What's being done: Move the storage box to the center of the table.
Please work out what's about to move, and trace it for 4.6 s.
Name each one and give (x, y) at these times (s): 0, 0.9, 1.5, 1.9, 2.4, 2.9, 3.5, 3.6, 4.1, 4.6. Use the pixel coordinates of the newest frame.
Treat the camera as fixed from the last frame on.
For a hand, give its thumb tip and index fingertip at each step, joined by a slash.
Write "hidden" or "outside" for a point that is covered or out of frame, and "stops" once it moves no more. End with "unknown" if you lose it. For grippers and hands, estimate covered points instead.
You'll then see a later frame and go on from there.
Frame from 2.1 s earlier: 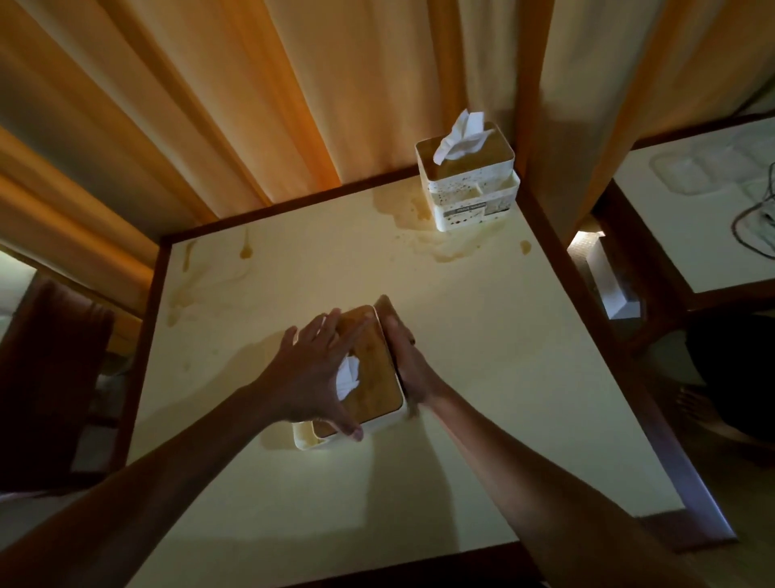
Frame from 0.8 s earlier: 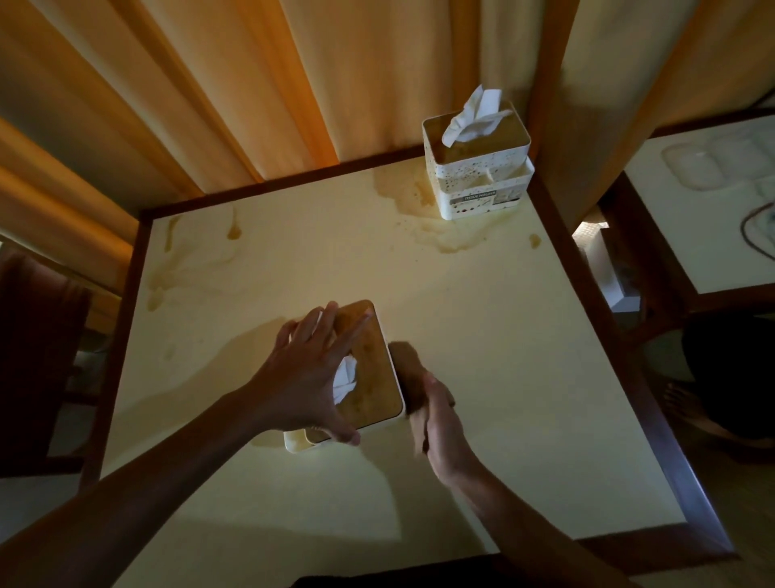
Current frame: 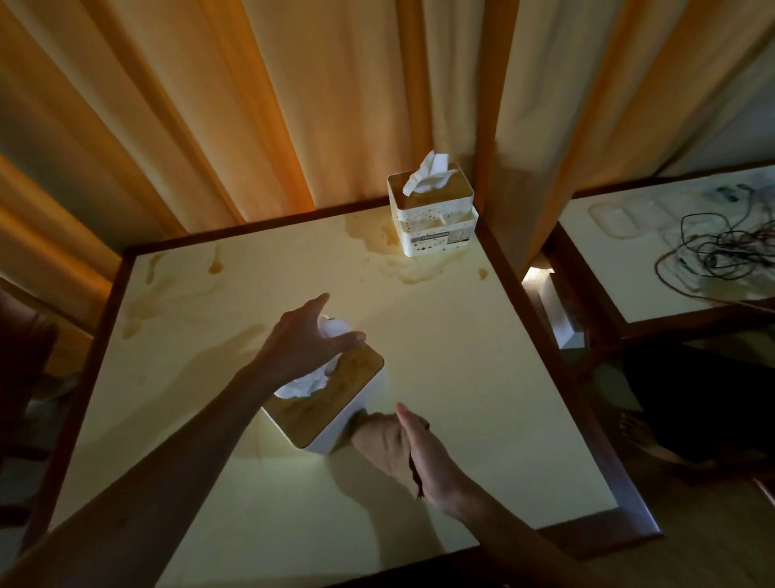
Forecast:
white tissue storage box with wooden lid: (323, 388) (320, 378) (323, 371) (323, 374) (320, 375) (328, 388) (328, 387) (329, 386) stops
brown cleaning cloth: (386, 446) (378, 368) (385, 371) (384, 377) (380, 357) (437, 426) (417, 416) (418, 421) (401, 387) (399, 374)
left hand: (367, 334)/(328, 294) (349, 435)/(348, 330) (352, 431)/(346, 327) (353, 429)/(346, 329) (349, 429)/(342, 332) (293, 447)/(364, 352) (359, 401)/(309, 322) (351, 407)/(318, 320) (350, 427)/(340, 317) (350, 428)/(344, 319)
right hand: (390, 400)/(367, 433) (367, 369)/(359, 347) (374, 383)/(360, 359) (381, 377)/(371, 367) (375, 356)/(351, 367) (476, 386)/(435, 399) (441, 382)/(401, 386) (439, 385)/(404, 392) (399, 385)/(382, 377) (391, 382)/(379, 374)

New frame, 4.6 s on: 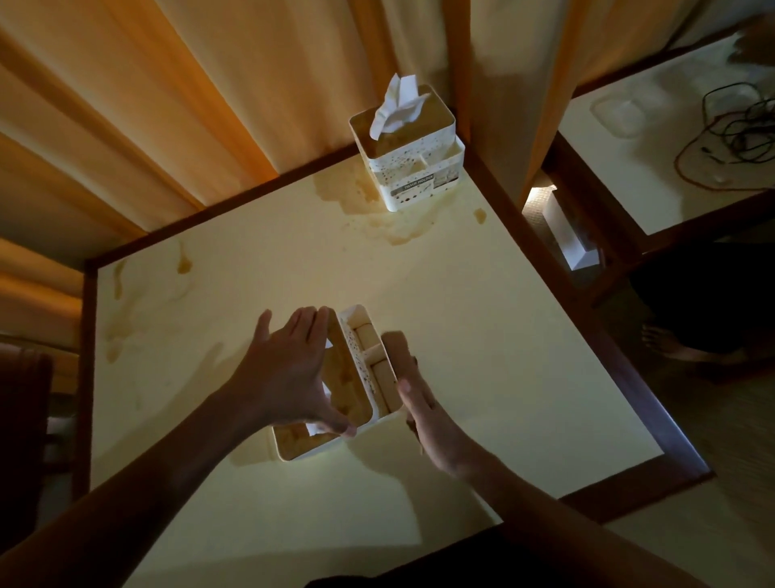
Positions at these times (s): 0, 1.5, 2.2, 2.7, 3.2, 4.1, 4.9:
brown cleaning cloth: (401, 361) (390, 368) (376, 352) (421, 402) (364, 395) (358, 349) (363, 383)
left hand: (358, 431)/(329, 307) (358, 432)/(329, 303) (360, 433)/(345, 313) (354, 416)/(284, 301) (331, 460)/(277, 331) (328, 453)/(276, 331) (328, 455)/(281, 341)
right hand: (393, 376)/(379, 363) (363, 401)/(365, 348) (332, 329)/(330, 297) (438, 360)/(427, 394) (388, 439)/(352, 422) (344, 339)/(310, 321) (394, 422)/(355, 406)

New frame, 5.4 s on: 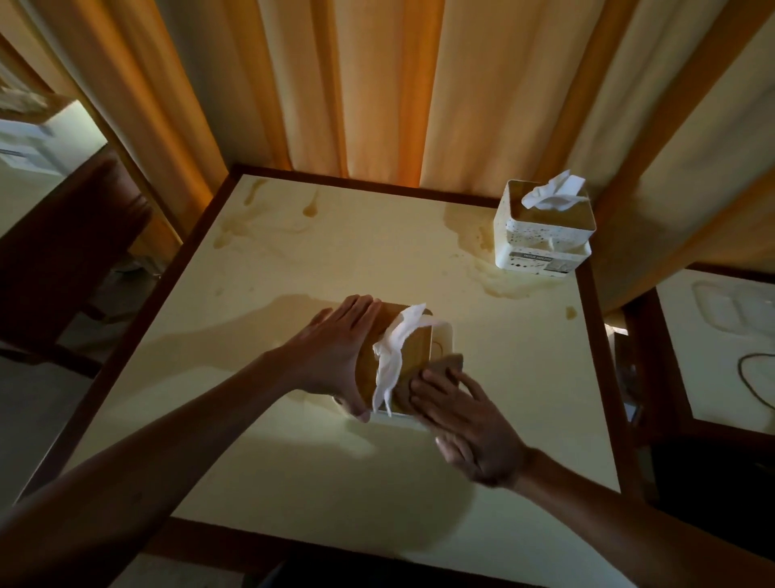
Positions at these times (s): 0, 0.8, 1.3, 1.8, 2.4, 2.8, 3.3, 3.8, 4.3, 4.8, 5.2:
white tissue storage box with wooden lid: (392, 361) (396, 368) (335, 381) (314, 387) (324, 377) (327, 375) (322, 372) (323, 370) (327, 376) (330, 374) (329, 380)
brown cleaning cloth: (434, 382) (422, 476) (412, 419) (411, 438) (329, 418) (299, 457) (295, 393) (292, 386) (355, 432) (412, 396) (418, 410)
left hand: (372, 421)/(379, 311) (360, 343)/(357, 280) (283, 407)/(258, 341) (276, 473)/(260, 348) (308, 453)/(284, 351) (304, 444)/(281, 353) (294, 401)/(276, 345) (286, 395)/(282, 348) (314, 451)/(276, 348) (335, 455)/(288, 355) (304, 450)/(291, 342)
right hand: (434, 421)/(410, 390) (474, 464)/(433, 447) (441, 407)/(408, 382) (435, 428)/(440, 404) (326, 453)/(324, 410) (289, 484)/(300, 441) (254, 426)/(278, 379) (255, 411)/(279, 369) (359, 463)/(358, 414) (422, 377)/(414, 370) (441, 388)/(408, 386)

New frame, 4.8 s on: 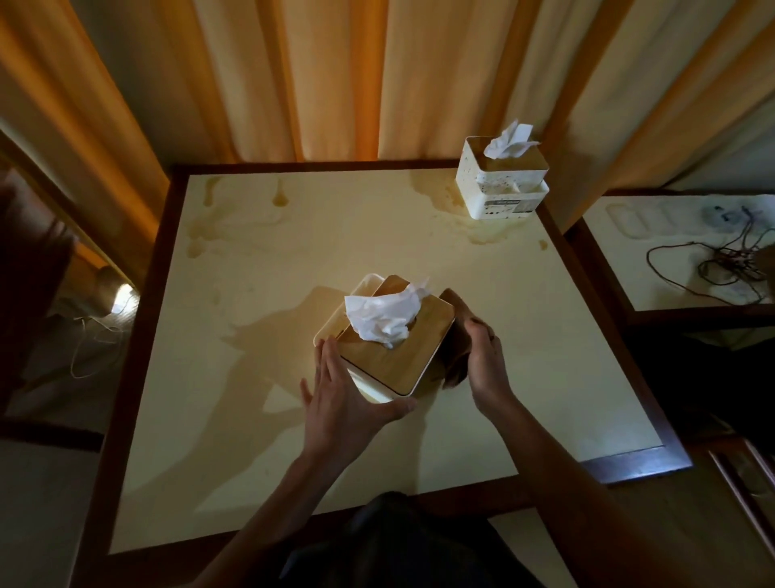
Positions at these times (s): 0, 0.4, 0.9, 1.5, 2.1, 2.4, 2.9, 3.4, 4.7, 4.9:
white tissue storage box with wooden lid: (386, 337) (387, 343) (364, 358) (370, 359) (371, 357) (365, 360) (364, 360) (356, 347) (351, 302) (350, 300)
brown cleaning cloth: (457, 339) (469, 348) (446, 399) (413, 365) (415, 328) (423, 330) (410, 320) (424, 385) (429, 366) (420, 402)
left hand: (419, 403)/(334, 333) (391, 408)/(331, 321) (427, 366)/(411, 337) (369, 341)/(364, 338) (380, 336)/(375, 334) (403, 361)/(403, 330) (394, 394)/(309, 306) (310, 371)/(254, 298) (301, 280)/(280, 268) (288, 311)/(260, 301)
right hand: (464, 318)/(449, 317) (483, 324)/(454, 330) (463, 367)/(446, 384) (406, 406)/(403, 357) (429, 310)/(398, 298) (434, 320)/(414, 312) (424, 310)/(396, 308) (428, 334)/(429, 377) (453, 334)/(421, 339) (429, 384)/(414, 377)

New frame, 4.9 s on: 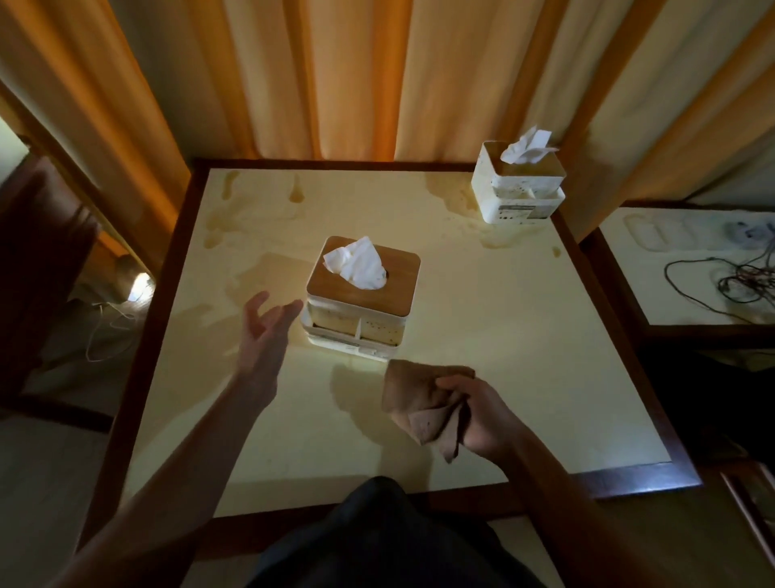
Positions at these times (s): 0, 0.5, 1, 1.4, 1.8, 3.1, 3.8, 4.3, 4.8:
brown cleaning cloth: (424, 404) (397, 441) (398, 421) (398, 409) (393, 424) (398, 410) (397, 410) (396, 406) (393, 414)
left hand: (298, 306)/(272, 295) (369, 426)/(376, 413) (369, 382)/(374, 379) (359, 371)/(362, 373) (363, 380)/(369, 380) (373, 422)/(358, 433) (371, 423)/(363, 425) (380, 422)/(381, 430) (352, 435)/(348, 440)
right hand: (434, 387)/(419, 379) (420, 424)/(414, 432) (433, 425)/(433, 417) (435, 390)/(426, 390) (416, 412)/(425, 409) (416, 439)/(415, 432) (407, 455)/(408, 444) (396, 455)/(409, 438) (425, 457)/(417, 445)

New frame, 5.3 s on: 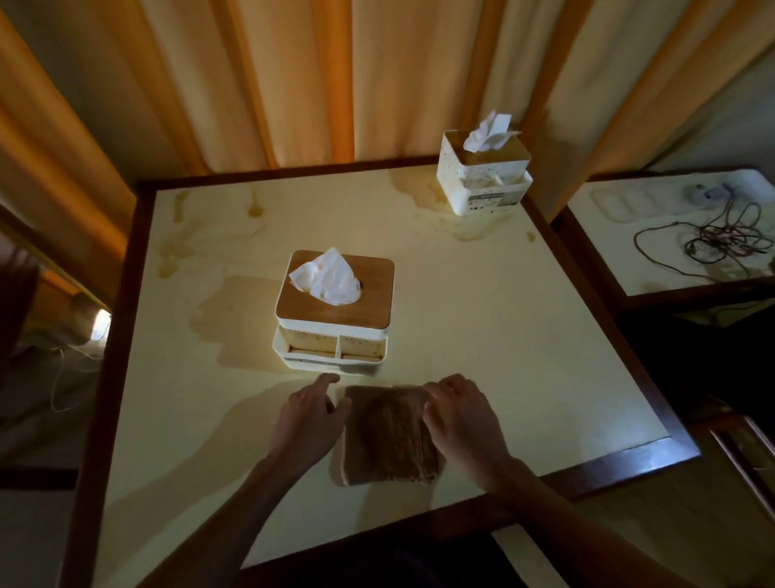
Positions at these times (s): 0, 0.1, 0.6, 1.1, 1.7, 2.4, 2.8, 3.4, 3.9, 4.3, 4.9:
white tissue storage box with wooden lid: (334, 310) (334, 310) (334, 310) (334, 310) (334, 310) (334, 310) (334, 310) (334, 317) (366, 350) (377, 354) (379, 368)
brown cleaning cloth: (389, 434) (387, 434) (389, 433) (387, 456) (387, 463) (383, 479) (381, 457) (419, 385) (461, 352) (442, 342) (421, 343)
left hand: (348, 394)/(341, 374) (349, 388)/(346, 371) (346, 396)/(353, 394) (347, 440)/(345, 445) (351, 482)/(342, 471) (349, 463)/(349, 457) (350, 423)/(343, 414) (305, 376)/(309, 373) (446, 419)/(435, 392) (416, 370)/(338, 279) (395, 377)/(335, 308)
right hand: (427, 401)/(423, 392) (421, 385)/(417, 367) (422, 391)/(420, 391) (426, 453)/(421, 447) (424, 495)/(420, 492) (400, 490)/(410, 483) (392, 474)/(376, 449) (424, 382)/(415, 372) (459, 352)/(452, 353) (445, 346)/(443, 354) (402, 303)/(396, 341)

